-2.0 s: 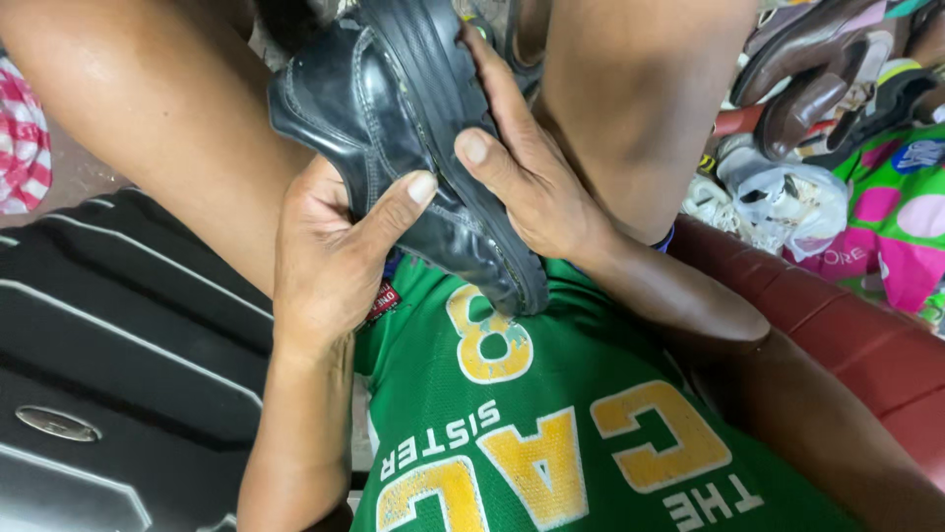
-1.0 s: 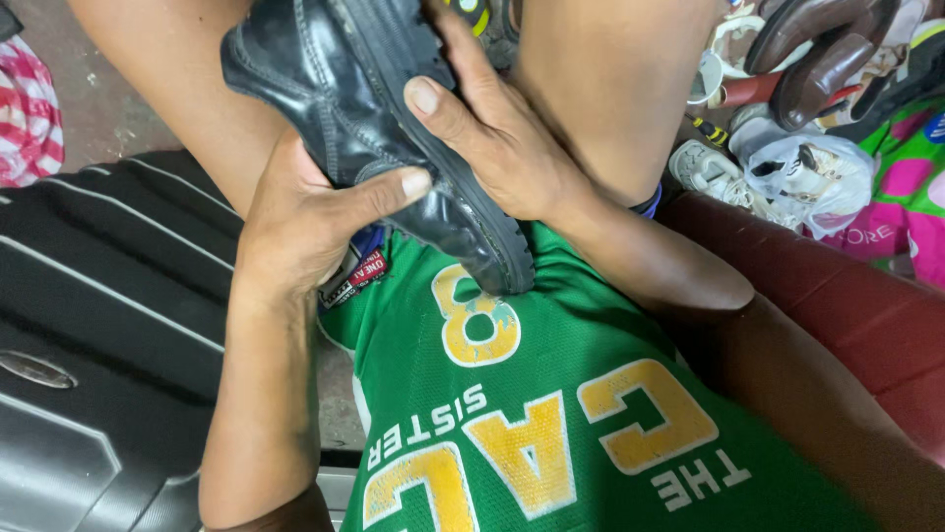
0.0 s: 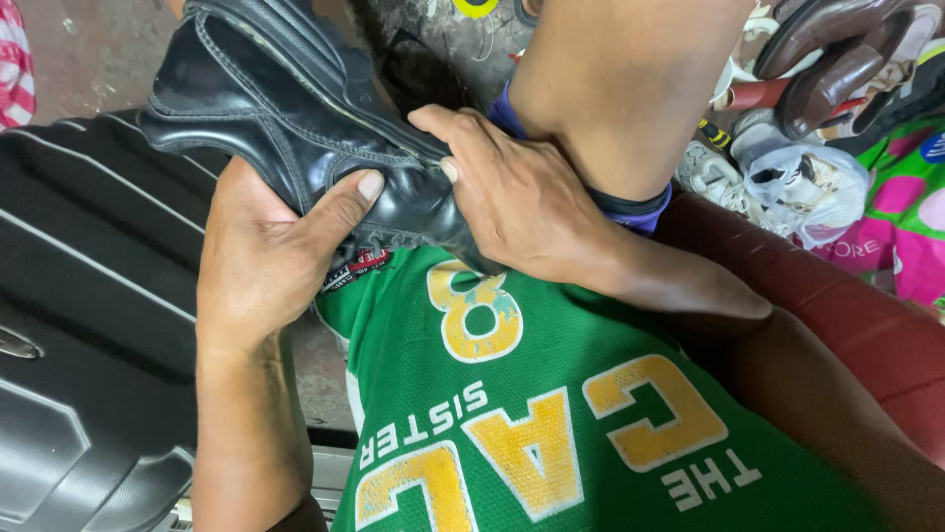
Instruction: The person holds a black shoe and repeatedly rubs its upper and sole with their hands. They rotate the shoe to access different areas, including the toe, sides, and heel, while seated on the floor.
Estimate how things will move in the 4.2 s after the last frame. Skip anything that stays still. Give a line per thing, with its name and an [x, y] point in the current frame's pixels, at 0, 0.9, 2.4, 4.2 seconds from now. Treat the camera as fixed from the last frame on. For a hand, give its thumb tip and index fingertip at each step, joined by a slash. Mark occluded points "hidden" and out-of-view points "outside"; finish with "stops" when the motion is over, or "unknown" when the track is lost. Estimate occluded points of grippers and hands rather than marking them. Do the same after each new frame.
black leather lace-up shoe: [322, 136] [304, 115] [329, 65] [382, 62]
left hand: [381, 179]/[376, 155] [379, 176]/[374, 143] [361, 127]/[363, 89] outside
right hand: [453, 173]/[424, 109] [449, 166]/[426, 86] [431, 94]/[426, 12] outside

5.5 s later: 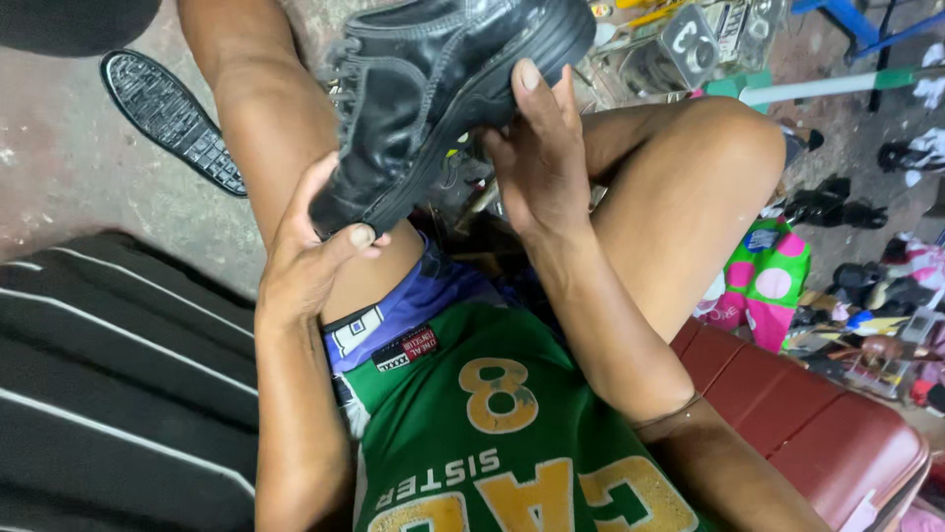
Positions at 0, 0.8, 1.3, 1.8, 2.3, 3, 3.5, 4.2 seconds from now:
black leather lace-up shoe: [436, 96] [407, 175] [414, 317] [375, 309] [351, 294] [348, 292] [349, 278] [341, 274]
left hand: [375, 228]/[353, 146] [371, 330]/[300, 276] [427, 370]/[377, 316] [408, 346]/[393, 301] [389, 309]/[376, 294] [364, 312]/[353, 292] [402, 309]/[351, 324] [457, 347]/[425, 286]
right hand: [536, 88]/[530, 56] [473, 279]/[463, 146] [494, 289]/[436, 267] [455, 325]/[405, 271] [428, 294]/[411, 259] [426, 272]/[415, 243] [451, 288]/[431, 260] [435, 274]/[435, 257]

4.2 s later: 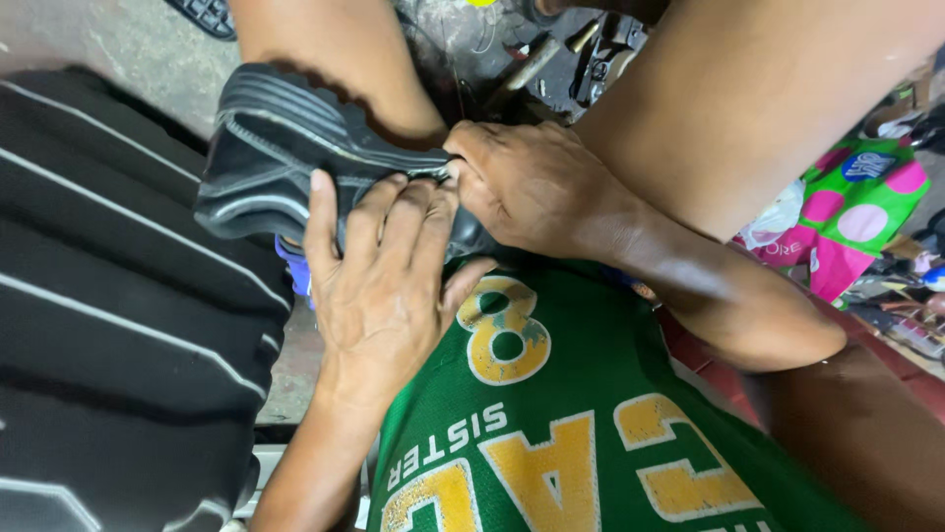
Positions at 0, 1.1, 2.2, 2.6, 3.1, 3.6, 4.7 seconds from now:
left hand: [481, 269]/[442, 190] [471, 243]/[441, 193] [489, 266]/[429, 188] [503, 266]/[437, 170] [452, 231]/[419, 183] [335, 239]/[319, 230] [372, 231]/[367, 211]
right hand: [457, 177]/[459, 154] [446, 160]/[443, 140] [463, 211]/[446, 170] [457, 181]/[447, 155] [454, 195]/[434, 151] [458, 206]/[449, 157] [456, 206]/[451, 155]

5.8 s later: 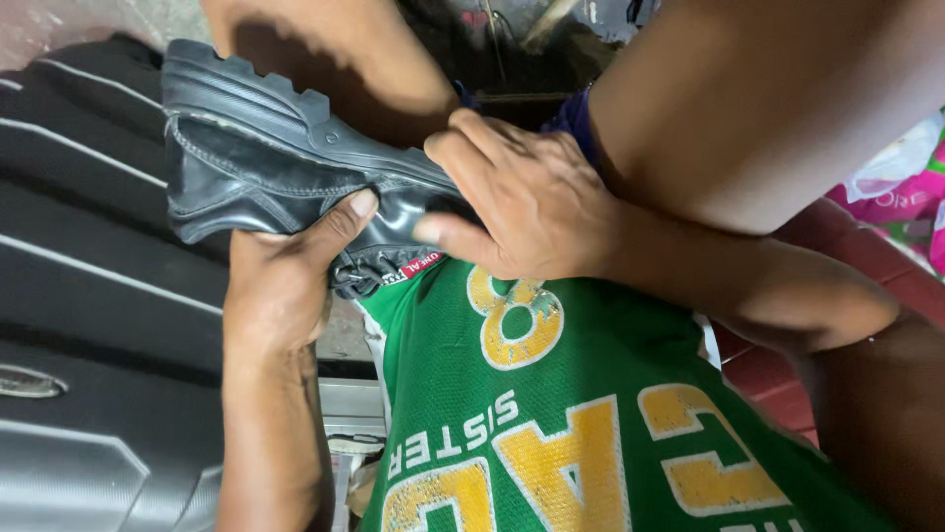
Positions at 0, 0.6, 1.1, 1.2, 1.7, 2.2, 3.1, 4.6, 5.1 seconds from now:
black leather lace-up shoe: [322, 174] [316, 169] [335, 162] [331, 158] [339, 157] [334, 164] [347, 167] [364, 166] [368, 153]
left hand: [371, 206]/[345, 158] [390, 201]/[364, 158] [377, 201]/[350, 148] [367, 201]/[345, 145] [372, 202]/[344, 131] [379, 212]/[370, 176] [358, 179]/[352, 133] [365, 145]/[342, 175] [366, 120]/[332, 168]
right hand: [425, 228]/[433, 147] [412, 152]/[441, 153] [421, 173]/[430, 151] [432, 175]/[439, 152] [415, 189]/[439, 162] [427, 174]/[436, 156] [432, 175]/[431, 160] [432, 176]/[445, 114] [434, 150]/[434, 16]

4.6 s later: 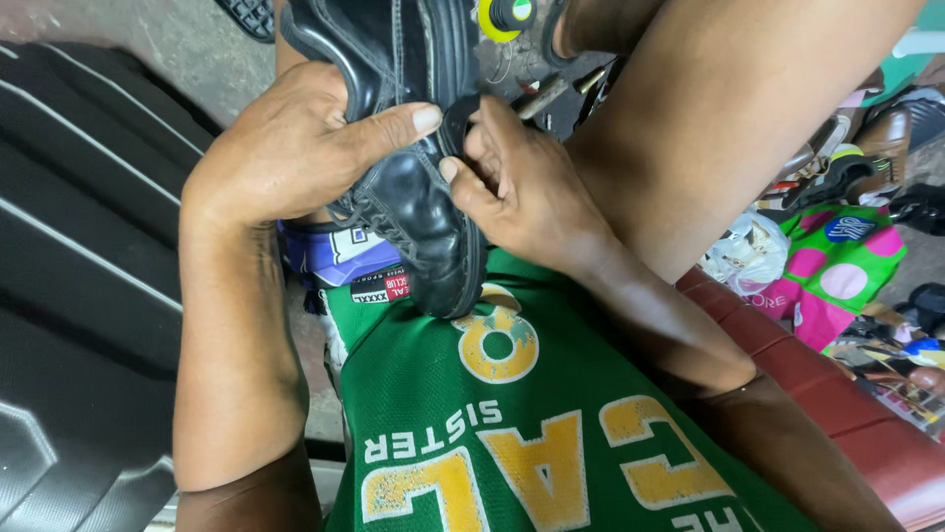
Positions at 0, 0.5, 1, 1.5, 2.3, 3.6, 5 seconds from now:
black leather lace-up shoe: [406, 148] [408, 141] [439, 143] [408, 135] [440, 132] [447, 126] [444, 115]
left hand: [430, 118]/[391, 145] [428, 106]/[378, 143] [456, 107]/[391, 143] [429, 114]/[399, 121] [462, 103]/[399, 134] [459, 107]/[401, 126] [449, 145]/[458, 118]
right hand: [451, 176]/[473, 132] [456, 158]/[484, 60] [495, 167]/[529, 30] [565, 89]/outside [495, 149]/[519, 15] [495, 126]/[526, 33] [514, 138]/[528, 84]

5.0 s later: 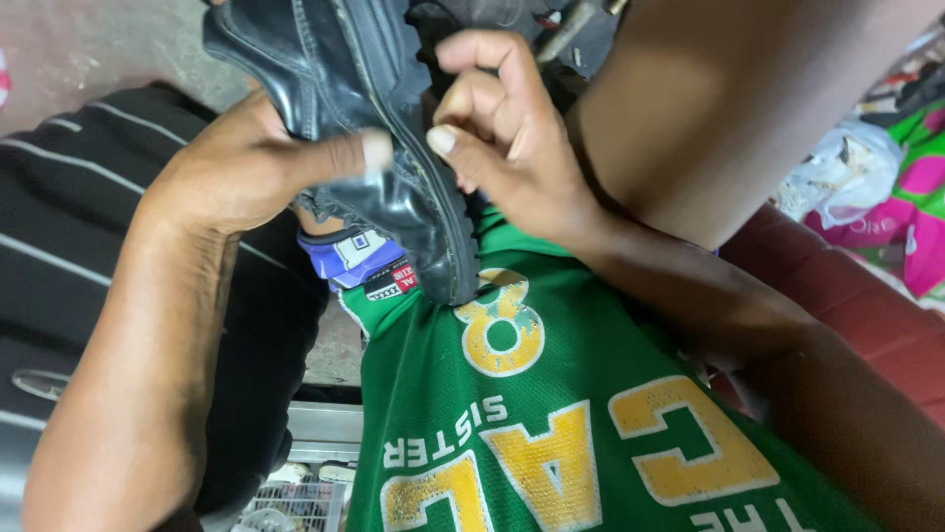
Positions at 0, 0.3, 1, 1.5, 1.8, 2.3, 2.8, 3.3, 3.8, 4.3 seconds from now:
black leather lace-up shoe: [362, 126] [344, 130] [374, 145] [403, 61] [395, 49] [439, 90] [449, 171] [412, 122] [366, 146] [328, 210]
left hand: [378, 156]/[388, 118] [360, 219]/[378, 148] [362, 97]/[356, 81] [439, 179]/[302, 58] [460, 177]/[345, 81] [479, 258]/[324, 143] [524, 342]/[356, 359] [486, 345]/[364, 320] [280, 316]/[215, 267] [302, 219]/[318, 249]
right hand: [442, 137]/[446, 68] [423, 169]/[415, 100] [431, 128]/[376, 111] [488, 56]/[429, 13] [484, 67]/outside [583, 59]/[421, 14] [549, 67]/[379, 128] [537, 69]/[376, 114] [456, 160]/[376, 108] [407, 233]/[395, 176]

